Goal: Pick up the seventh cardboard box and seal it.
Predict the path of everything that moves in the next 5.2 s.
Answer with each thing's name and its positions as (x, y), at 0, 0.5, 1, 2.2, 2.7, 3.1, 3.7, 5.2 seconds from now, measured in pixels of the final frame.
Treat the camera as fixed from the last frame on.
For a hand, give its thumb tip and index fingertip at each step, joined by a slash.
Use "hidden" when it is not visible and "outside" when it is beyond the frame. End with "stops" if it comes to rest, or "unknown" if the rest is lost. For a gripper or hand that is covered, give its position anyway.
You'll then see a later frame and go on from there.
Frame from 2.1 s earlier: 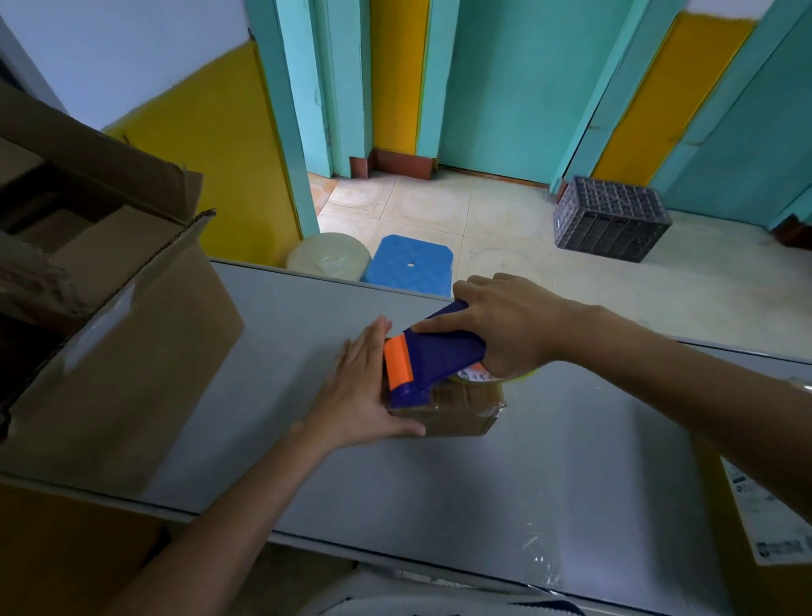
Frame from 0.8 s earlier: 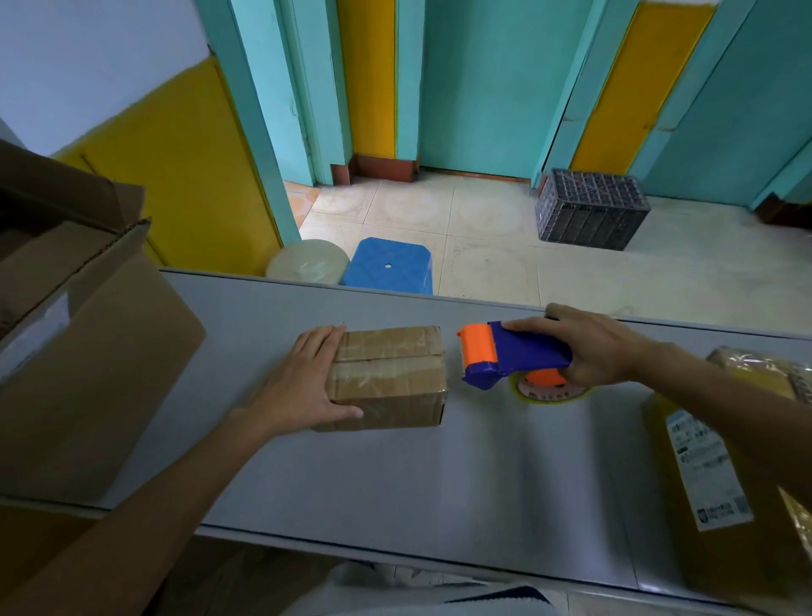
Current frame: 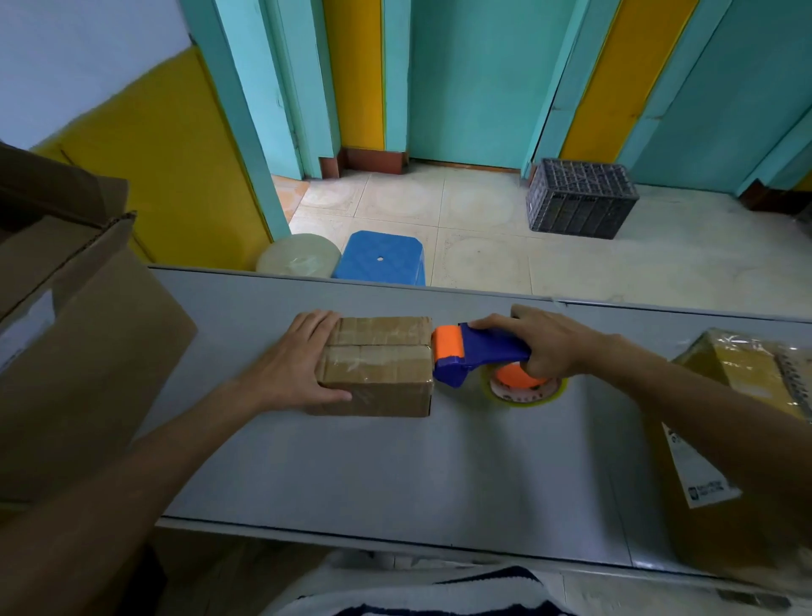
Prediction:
small taped cardboard box: (374, 366) (368, 371) (364, 372) (356, 373) (400, 382) (401, 396) stops
blue and orange tape dispenser: (495, 356) (491, 355) (488, 359) (493, 364) (556, 356) (510, 338) (477, 381) (524, 379)
left hand: (359, 397)/(343, 307) (354, 394)/(343, 307) (351, 397)/(344, 307) (435, 343)/(407, 315) (443, 380)/(449, 326) (428, 327)/(445, 327) (405, 396)/(413, 394) (330, 375)/(330, 378)
right hand: (507, 360)/(468, 317) (497, 358)/(464, 311) (498, 364)/(468, 313) (486, 358)/(463, 328) (544, 353)/(511, 314) (515, 366)/(482, 279) (493, 405)/(448, 319) (530, 411)/(497, 324)

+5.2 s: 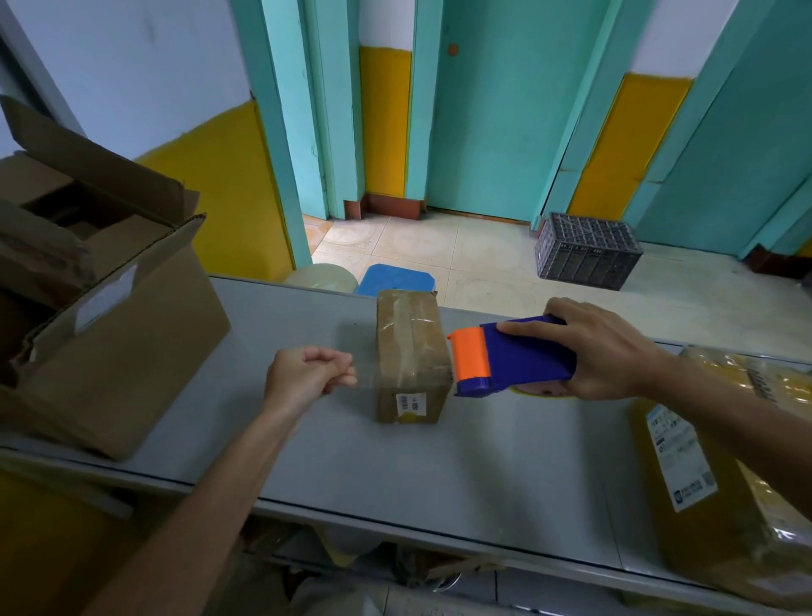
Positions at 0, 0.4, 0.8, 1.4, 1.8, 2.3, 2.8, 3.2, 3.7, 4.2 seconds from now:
small taped cardboard box: (411, 356) (411, 356) (411, 356) (391, 342) stops
blue and orange tape dispenser: (516, 357) (530, 361) (497, 363) (485, 359) (497, 353) (490, 353) (496, 368) (498, 391) (503, 384) (503, 384)
left hand: (350, 358)/(350, 360) (375, 360)/(374, 368) (363, 372)/(368, 387) (438, 337)/(434, 305) (438, 348)/(433, 316) (441, 349)/(433, 316) (439, 351)/(433, 318) (435, 347)/(431, 317) (319, 320)/(338, 320) (344, 380)/(354, 369)
right hand: (521, 388)/(496, 317) (537, 398)/(512, 334) (507, 408)/(481, 346) (490, 405)/(472, 348) (507, 401)/(492, 341) (514, 403)/(494, 342) (506, 417)/(491, 361) (503, 409)/(475, 372) (478, 395)/(470, 355) (432, 381)/(427, 374)

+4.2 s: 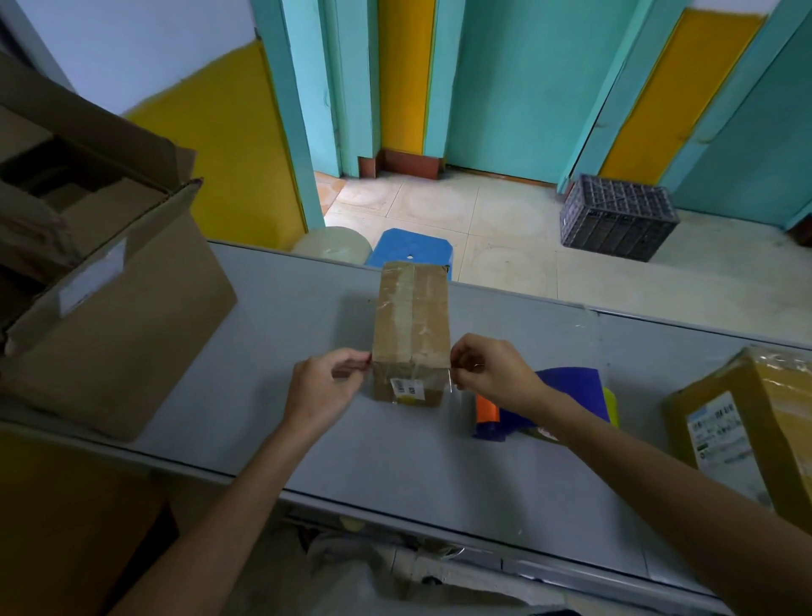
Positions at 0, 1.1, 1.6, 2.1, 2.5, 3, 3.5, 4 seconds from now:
small taped cardboard box: (412, 333) (415, 333) (420, 329) (416, 327) (416, 331) (420, 336) (445, 340) (436, 387)
blue and orange tape dispenser: (553, 401) (553, 401) (553, 401) (553, 401) (553, 401) (540, 418) (647, 416) (549, 378)
left hand: (357, 367)/(368, 355) (379, 375)/(370, 361) (363, 373)/(373, 360) (385, 372)/(371, 370) (406, 373)/(370, 363) (407, 326)/(389, 295) (406, 351)/(424, 311) (418, 305)/(431, 306)
right hand: (453, 372)/(448, 365) (430, 383)/(441, 354) (428, 390)/(442, 344) (413, 371)/(438, 340) (436, 386)/(433, 353) (541, 442)/(516, 368) (630, 402)/(596, 346) (548, 375)/(520, 295)

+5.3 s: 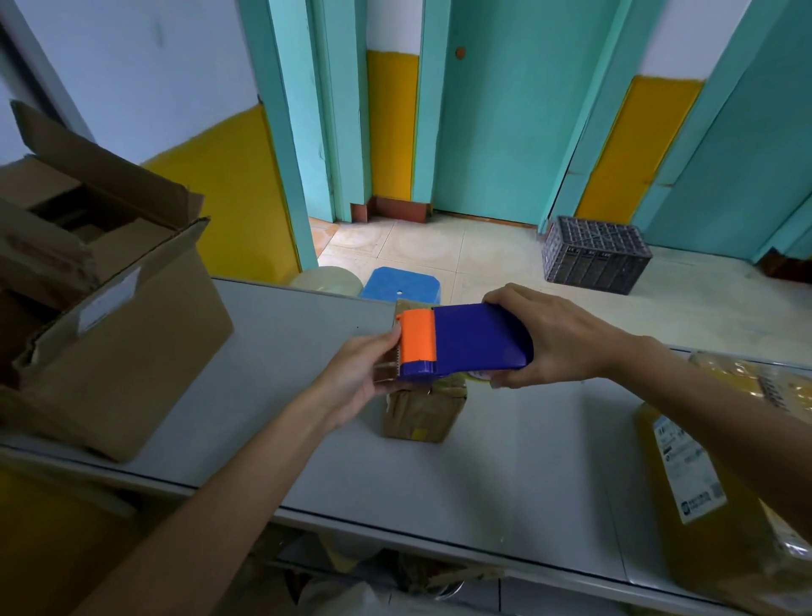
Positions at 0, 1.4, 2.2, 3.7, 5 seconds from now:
small taped cardboard box: (424, 387) (424, 387) (424, 387) (419, 358) (421, 361)
blue and orange tape dispenser: (467, 340) (513, 383) (504, 393) (523, 391) (526, 395)
left hand: (404, 325)/(421, 336) (362, 366)/(361, 373) (378, 387)/(376, 399) (450, 370)/(453, 336) (482, 404)/(453, 335)
right hand: (487, 384)/(473, 306) (525, 415)/(497, 326) (518, 431)/(488, 353) (536, 427)/(510, 351) (537, 431)/(505, 353)

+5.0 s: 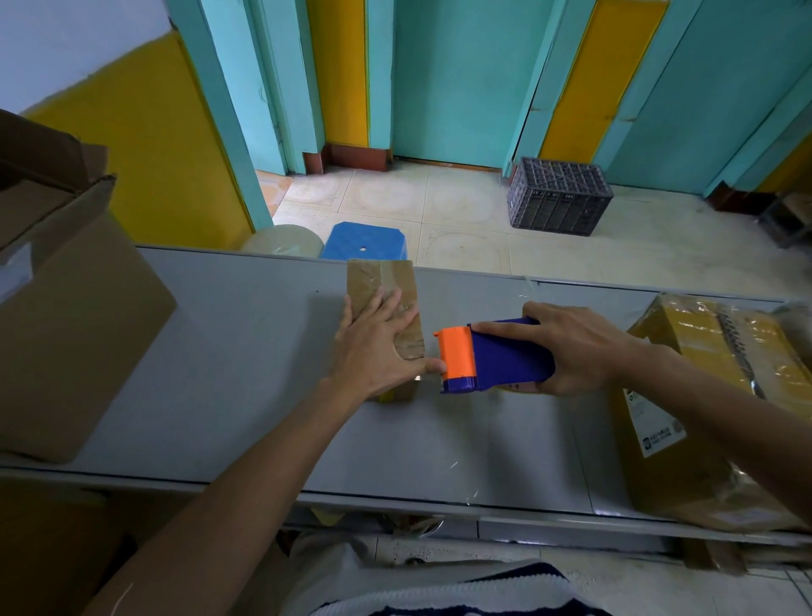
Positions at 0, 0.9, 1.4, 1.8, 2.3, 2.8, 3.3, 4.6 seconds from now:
small taped cardboard box: (384, 328) (379, 329) (380, 326) (386, 327) (386, 327) (381, 329) (381, 327) (249, 319)
blue and orange tape dispenser: (497, 357) (489, 362) (495, 384) (530, 386) (552, 387) (552, 387) (552, 387) (399, 297)
left hand: (452, 366)/(418, 295) (439, 366)/(418, 297) (433, 372)/(416, 299) (337, 279)/(348, 271) (341, 348)/(349, 336) (350, 367)/(340, 357) (377, 363)/(341, 342) (271, 352)/(251, 294)
right hand: (508, 388)/(473, 311) (494, 379)/(458, 316) (490, 388)/(453, 345) (524, 399)/(492, 348) (456, 350)/(454, 330) (410, 372)/(415, 355) (395, 374)/(412, 341) (398, 291)/(377, 269)

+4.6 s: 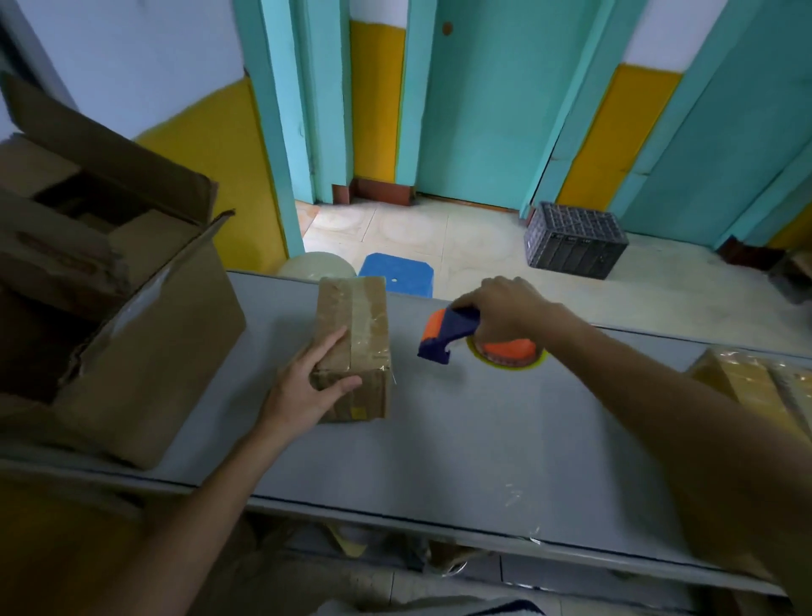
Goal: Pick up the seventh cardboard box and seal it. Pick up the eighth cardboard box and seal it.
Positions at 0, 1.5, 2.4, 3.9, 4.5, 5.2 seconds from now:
small taped cardboard box: (353, 347) (611, 415) (667, 450) stops
blue and orange tape dispenser: (476, 334) (489, 368) (489, 368) (489, 368) (489, 368) (472, 371)
cardboard box with red print and white label: (89, 216) hidden hidden outside (367, 355) (370, 368)
left hand: (359, 377)/(345, 323) (640, 504)/(577, 375) (563, 394)/(530, 346) outside (313, 359)/(314, 327) (375, 404)/(357, 352)
right hand: (471, 328)/(449, 306) (639, 368)/(652, 329) (596, 337)/(590, 287) outside (350, 374)/(349, 372) (470, 382)/(465, 334)

